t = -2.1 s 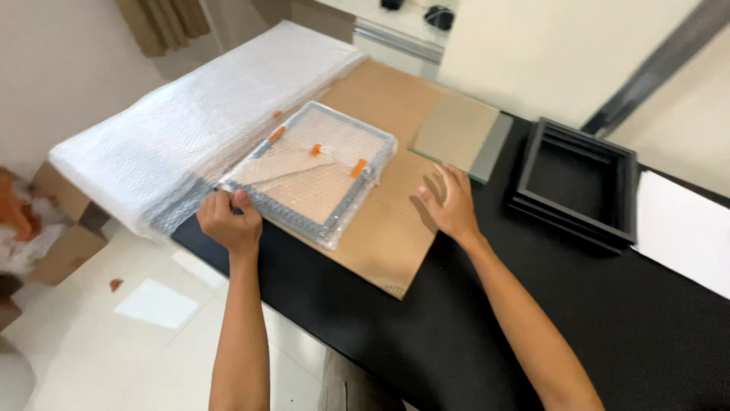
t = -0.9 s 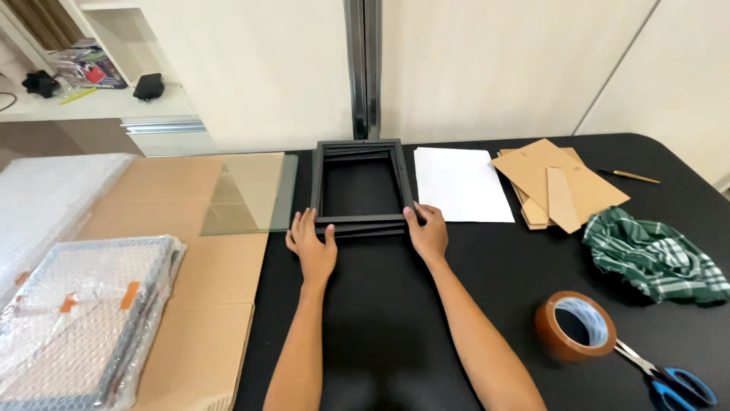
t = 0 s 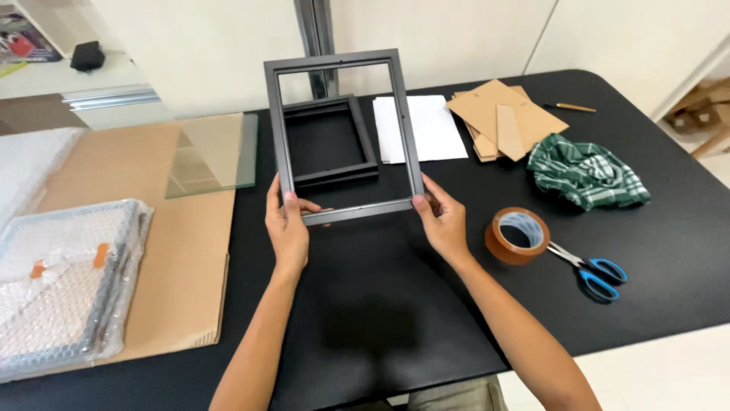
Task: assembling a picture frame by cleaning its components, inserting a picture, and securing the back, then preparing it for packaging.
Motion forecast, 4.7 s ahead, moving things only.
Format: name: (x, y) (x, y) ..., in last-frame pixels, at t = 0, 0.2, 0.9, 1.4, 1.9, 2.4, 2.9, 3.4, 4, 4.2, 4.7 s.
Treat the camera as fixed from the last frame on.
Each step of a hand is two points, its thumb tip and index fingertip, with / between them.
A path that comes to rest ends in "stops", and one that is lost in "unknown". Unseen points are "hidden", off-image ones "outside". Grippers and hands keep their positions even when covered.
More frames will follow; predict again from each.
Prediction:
black picture frame: (343, 137) (363, 157) (463, 193) (441, 196) (347, 157) (373, 150) (360, 168) (343, 164) (359, 177) (346, 170) (342, 187)
green plaid cloth: (585, 172) (585, 172) (581, 186) (518, 147) (436, 182) (453, 185) (460, 186) (402, 220) (424, 199) (427, 208) (412, 208)
left hand: (284, 194)/(278, 174) (298, 216)/(296, 197) (387, 234)/(387, 215) (365, 233)/(364, 208) (304, 236)/(294, 216) (290, 247)/(292, 225) (298, 221)/(317, 222) (346, 236)/(353, 236) (304, 216)/(324, 214) (297, 224)/(317, 219) (294, 230)/(316, 226)
right hand: (416, 197)/(422, 175) (463, 200)/(457, 190) (558, 197)/(575, 184) (523, 153)/(548, 132) (439, 180)/(445, 171) (454, 175)/(455, 173) (472, 166)/(451, 169) (405, 211)/(399, 214) (430, 187)/(431, 187) (443, 188)/(425, 194) (410, 213)/(424, 187)

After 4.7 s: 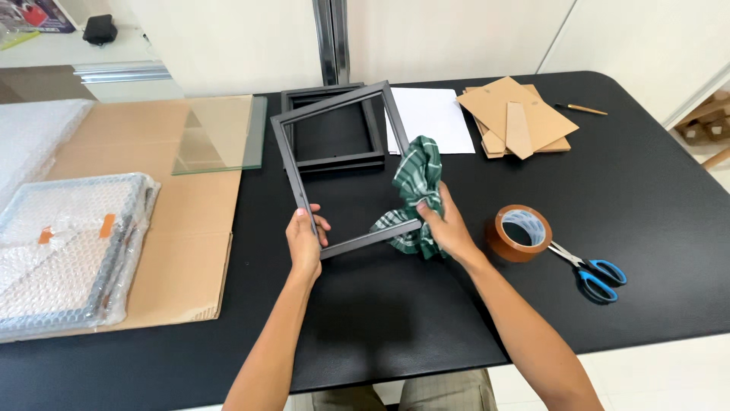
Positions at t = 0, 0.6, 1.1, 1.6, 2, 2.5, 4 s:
black picture frame: (348, 170) (334, 168) (400, 224) (387, 240) (369, 194) (364, 227) (354, 240)
green plaid cloth: (415, 194) (443, 163) (457, 182) stops
left hand: (298, 210)/(320, 208) (285, 210)/(308, 207) (318, 251)/(325, 237) (300, 236)/(310, 215) (302, 221)/(309, 218) (308, 246)/(300, 251) (309, 242)/(296, 223)
right hand: (413, 200)/(428, 176) (449, 189)/(457, 160) (446, 178)/(432, 188) (438, 199)/(426, 194) (438, 185)/(434, 185) (421, 217)/(420, 214) (429, 225)/(423, 231)

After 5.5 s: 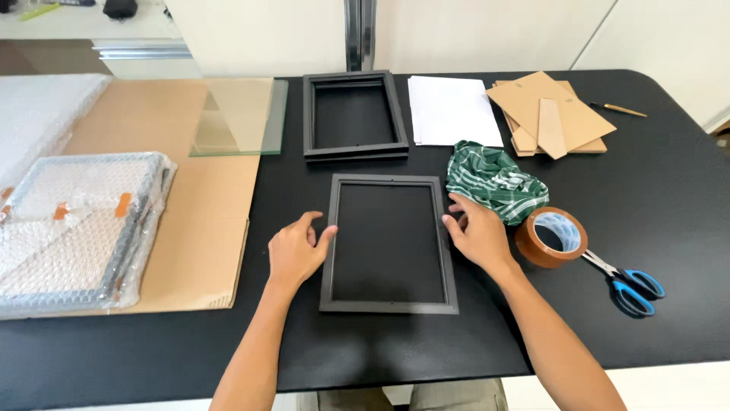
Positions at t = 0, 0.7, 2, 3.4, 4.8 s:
green plaid cloth: (494, 182) (494, 182) (494, 182) (403, 122) (453, 182)
clear glass pane: (234, 116) (225, 122) (285, 114) (418, 180) (396, 191)
left hand: (332, 231)/(321, 219) (263, 188)/(262, 176) (268, 185)/(273, 180) (385, 228)/(381, 192) (322, 209)/(349, 180)
right hand: (449, 220)/(450, 197) (262, 135)/(283, 140) (317, 133)/(316, 133) (426, 144)/(415, 113) (455, 149)/(468, 156)

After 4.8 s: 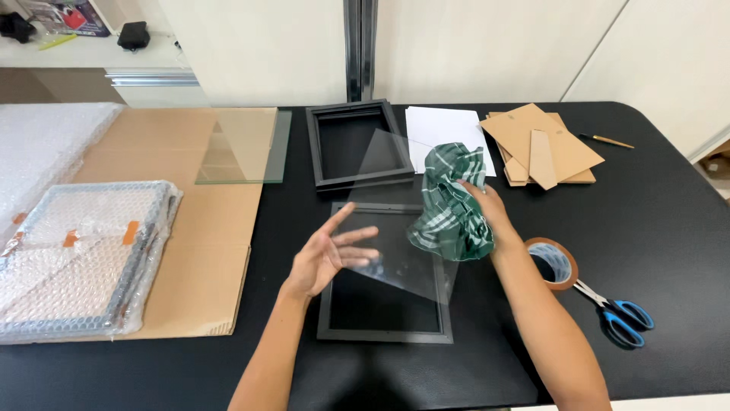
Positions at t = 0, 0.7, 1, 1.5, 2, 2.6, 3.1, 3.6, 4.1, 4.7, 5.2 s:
green plaid cloth: (453, 205) (472, 204) (452, 217) (428, 214) (431, 224) (436, 203) (427, 214) (416, 217) (424, 217) (431, 215) (487, 191)
clear glass pane: (399, 217) (386, 204) (391, 211) (362, 197) (390, 230) (372, 193) (374, 200) (360, 193) (353, 204) (388, 220) (386, 215)
left hand: (329, 234)/(354, 204) (343, 239)/(343, 216) (305, 221)/(344, 209) (340, 229)/(336, 210) (324, 235)/(353, 214) (325, 218)/(334, 205) (259, 214)/(325, 189) (311, 215)/(317, 213) (281, 211)/(285, 211) (345, 228)/(358, 220) (344, 230)/(350, 221)
right hand: (454, 176)/(467, 180) (470, 178)/(468, 183) (454, 193)/(457, 189) (440, 184)/(431, 188) (424, 204)/(426, 199) (454, 175)/(441, 181) (428, 197)/(429, 192) (426, 192)/(427, 189) (435, 184)/(425, 188) (429, 198)/(434, 195) (466, 181)/(506, 166)

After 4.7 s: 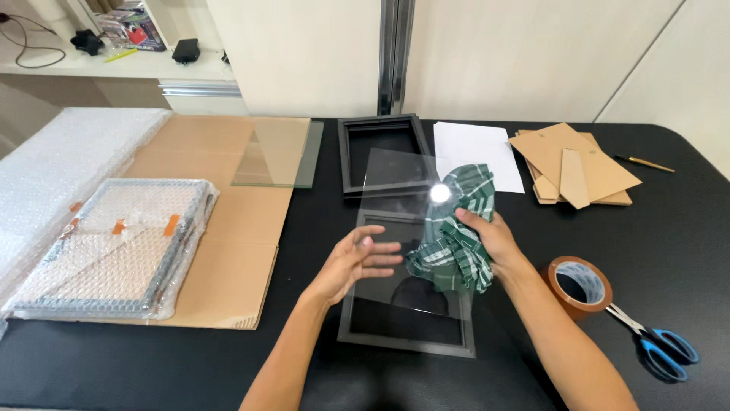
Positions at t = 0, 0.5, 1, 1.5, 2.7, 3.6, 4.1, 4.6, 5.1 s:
green plaid cloth: (456, 229) (515, 208) (497, 227) (495, 225) (504, 223) stops
clear glass pane: (413, 232) (411, 227) (408, 219) (407, 218) (411, 263) (406, 267) (407, 271) stops
left hand: (370, 235)/(383, 229) (368, 238)/(375, 230) (365, 235)/(370, 227) (366, 234)/(371, 226) (351, 244)/(354, 235) (359, 258)/(353, 241) stops
right hand: (454, 212)/(459, 210) (493, 197)/(535, 184) (516, 226)/(514, 214) (518, 240)/(513, 229) (459, 243)/(455, 232) (445, 249)/(449, 240) (447, 255)/(454, 246) stops

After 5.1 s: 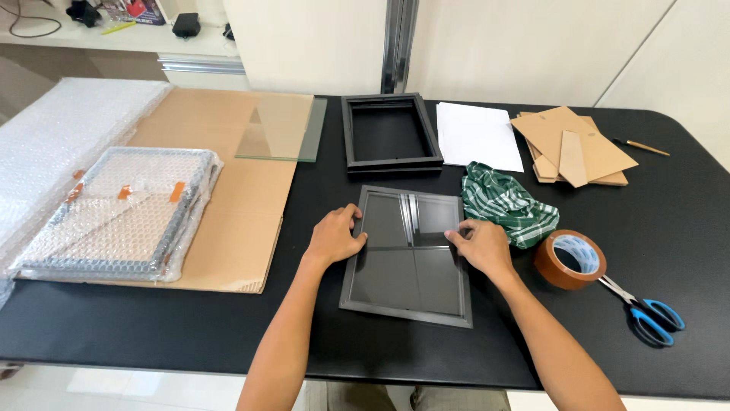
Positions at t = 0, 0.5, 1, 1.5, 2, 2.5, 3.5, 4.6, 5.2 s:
left hand: (365, 238)/(359, 221) (375, 245)/(366, 222) (401, 315)/(402, 316) (403, 312)/(404, 310) (405, 310)/(403, 305) (405, 308)/(401, 304) (378, 299)/(361, 253) (375, 301)/(362, 265) (376, 303)/(364, 267)
right hand: (449, 234)/(459, 230) (449, 232)/(456, 226) (447, 238)/(453, 228) (449, 227)/(453, 219) (447, 225)/(445, 224) (448, 223)/(445, 222) (446, 230)/(454, 216) (443, 237)/(451, 222) (436, 250)/(451, 225)

